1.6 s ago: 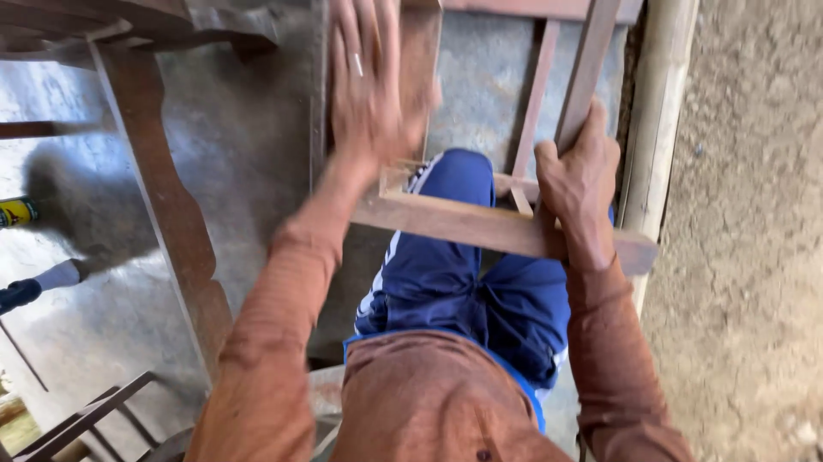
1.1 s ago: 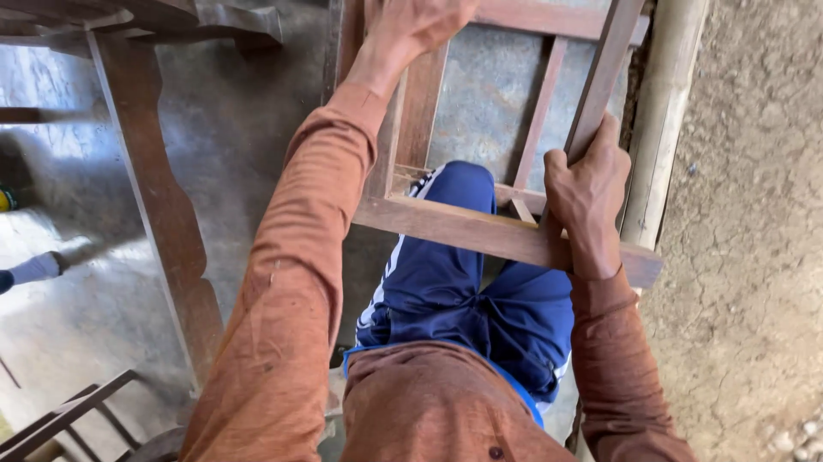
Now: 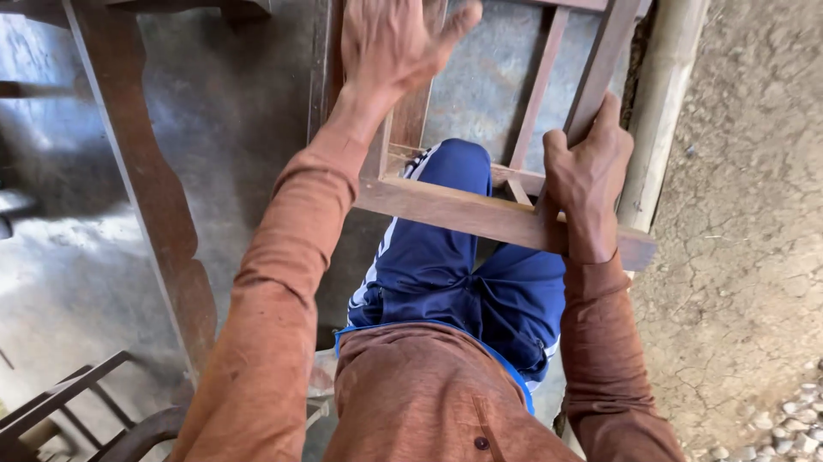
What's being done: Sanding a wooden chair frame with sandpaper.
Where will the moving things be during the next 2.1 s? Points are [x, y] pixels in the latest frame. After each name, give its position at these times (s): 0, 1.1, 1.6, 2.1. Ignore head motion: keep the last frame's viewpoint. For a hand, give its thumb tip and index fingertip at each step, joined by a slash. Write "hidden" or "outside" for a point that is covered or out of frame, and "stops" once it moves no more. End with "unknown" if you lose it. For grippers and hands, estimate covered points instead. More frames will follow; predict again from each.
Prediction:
wooden chair frame: [418, 103] [415, 55] [428, 80] [419, 113]

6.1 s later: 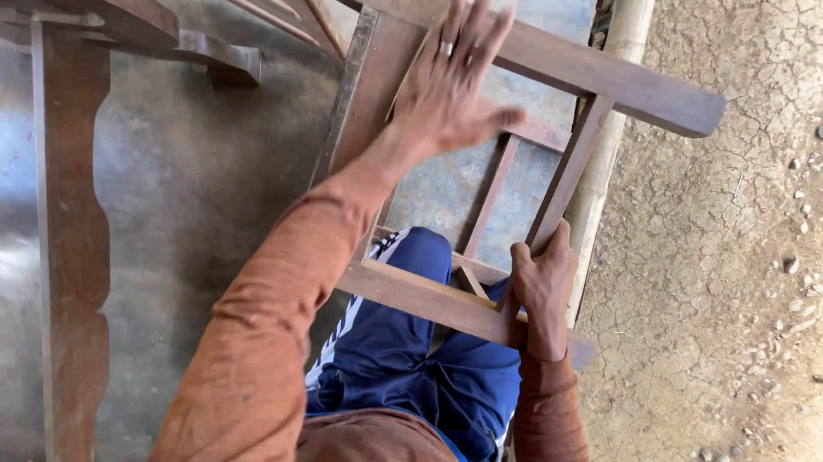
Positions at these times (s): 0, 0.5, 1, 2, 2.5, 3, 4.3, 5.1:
wooden chair frame: [392, 103] [387, 101] [410, 125] [404, 47] [396, 68] [387, 91] [384, 130] [378, 104]
folded reddish sandpaper: [409, 83] [404, 79] [407, 20] hidden hidden hidden hidden hidden
left hand: [515, 123]/[501, 24] [509, 117]/[489, 15] [526, 38]/outside [459, 174]/[436, 89] [434, 233]/[416, 153] [402, 250]/[376, 199] [425, 150]/[386, 99] [421, 208]/[389, 129]
right hand: [524, 250]/[538, 236] [523, 250]/[540, 230] [524, 246]/[538, 233] [533, 227]/[549, 233] unknown

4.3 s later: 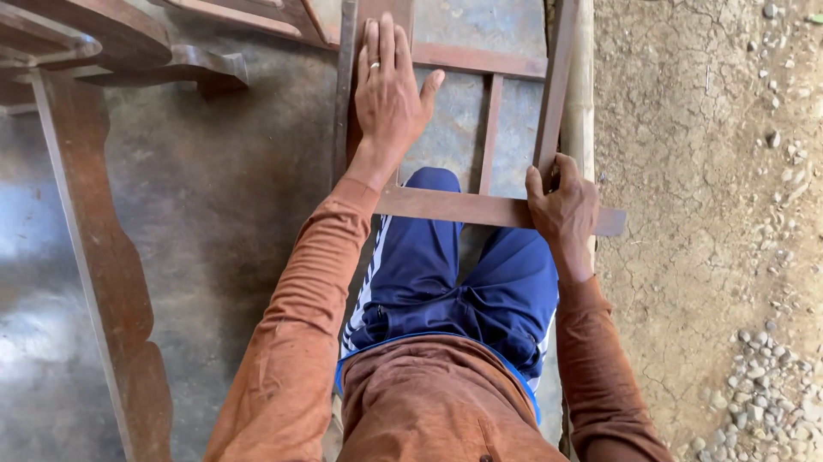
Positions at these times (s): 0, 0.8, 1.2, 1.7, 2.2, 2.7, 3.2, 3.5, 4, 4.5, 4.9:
wooden chair frame: [405, 58] [396, 32] [384, 17] [384, 45] [380, 22] [386, 26] [388, 36] [390, 42] [392, 51] [398, 75] [403, 73]
folded reddish sandpaper: hidden hidden [377, 68] [376, 98] [374, 128] [379, 159] [302, 178] [304, 163] [297, 154] [291, 151] [294, 148]
left hand: [443, 70]/[399, 30] [450, 128]/[410, 55] [453, 93]/[408, 22] [450, 17]/outside [412, 128]/[391, 82] [368, 159]/[357, 133] [291, 185]/[275, 163] [290, 169]/[275, 148] [287, 159]/[276, 149] [282, 163]/[268, 144] [285, 158]/[272, 142]
right hand: [534, 169]/[553, 160] [534, 163]/[556, 154] [532, 167]/[552, 161] [533, 167]/[549, 163] [534, 154]/[550, 158] [542, 136]/[558, 139] unknown

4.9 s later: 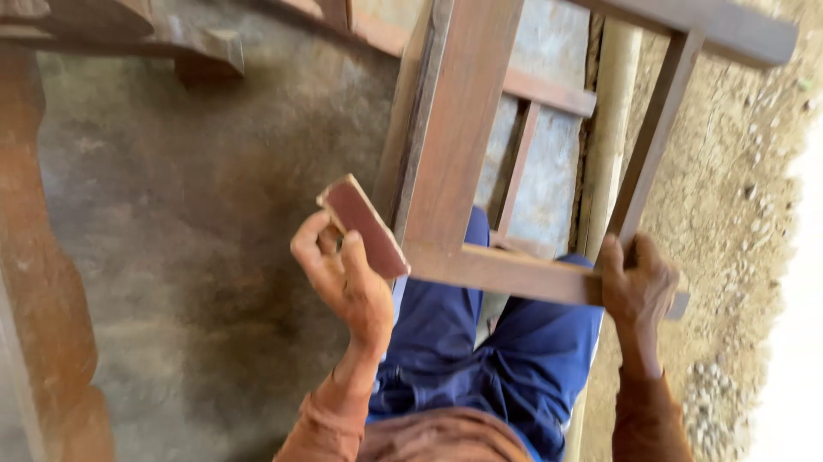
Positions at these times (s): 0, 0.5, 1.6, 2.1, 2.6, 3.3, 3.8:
wooden chair frame: [463, 109] [457, 84] [510, 161] [510, 146] [519, 93] [529, 77] [532, 82]
folded reddish sandpaper: [365, 227] [383, 224] hidden hidden [494, 78] [501, 16] [502, 59]
left hand: [354, 242]/[335, 217] [373, 230]/[351, 214] [553, 83]/[531, 19] [552, 53]/[520, 18] [542, 131]/[514, 64] [527, 87]/[527, 12] [526, 134]/[526, 64]
right hand: [614, 235]/[622, 266] [605, 238]/[619, 256] [627, 241]/[643, 243] [621, 245]/[640, 237] [613, 255]/[631, 253] [620, 260]/[639, 241] [623, 258]/[642, 244]

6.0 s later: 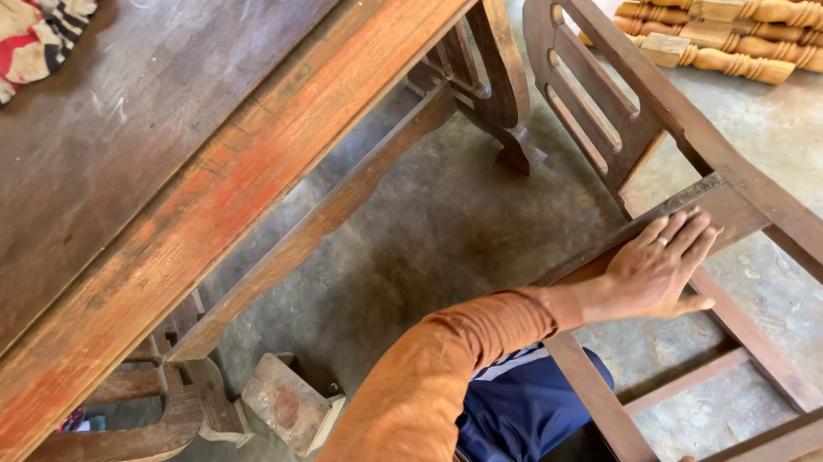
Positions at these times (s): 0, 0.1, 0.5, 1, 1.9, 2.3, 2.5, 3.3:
wooden chair frame: hidden [710, 196] [709, 243] [697, 268] [700, 272] [703, 276] [688, 285] [645, 295]
folded reddish sandpaper: [682, 225] [684, 224] [697, 220] [747, 212] [714, 223] [692, 248] hidden hidden
left hand: [717, 295]/[717, 220] [743, 280]/[742, 204] [722, 304]/[713, 223] [755, 295]/[753, 217] [709, 299]/[730, 235] [689, 314]/[716, 250] [732, 291]/[763, 226] [749, 298]/[739, 248]

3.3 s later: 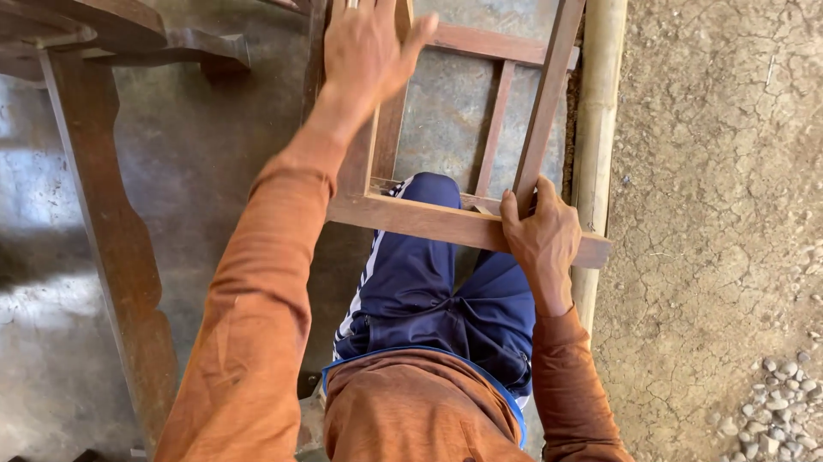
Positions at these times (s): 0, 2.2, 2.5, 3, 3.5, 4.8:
wooden chair frame: [392, 103] [376, 122] [365, 119] [333, 160] [333, 160] [356, 113]
folded reddish sandpaper: hidden hidden [344, 213] [383, 265] [335, 275] [299, 177]
right hand: [508, 196]/[532, 185] [510, 192]/[529, 180] [505, 199]/[528, 186] [458, 305]/[457, 283] [411, 322]/[415, 303] [500, 208]/[500, 199]

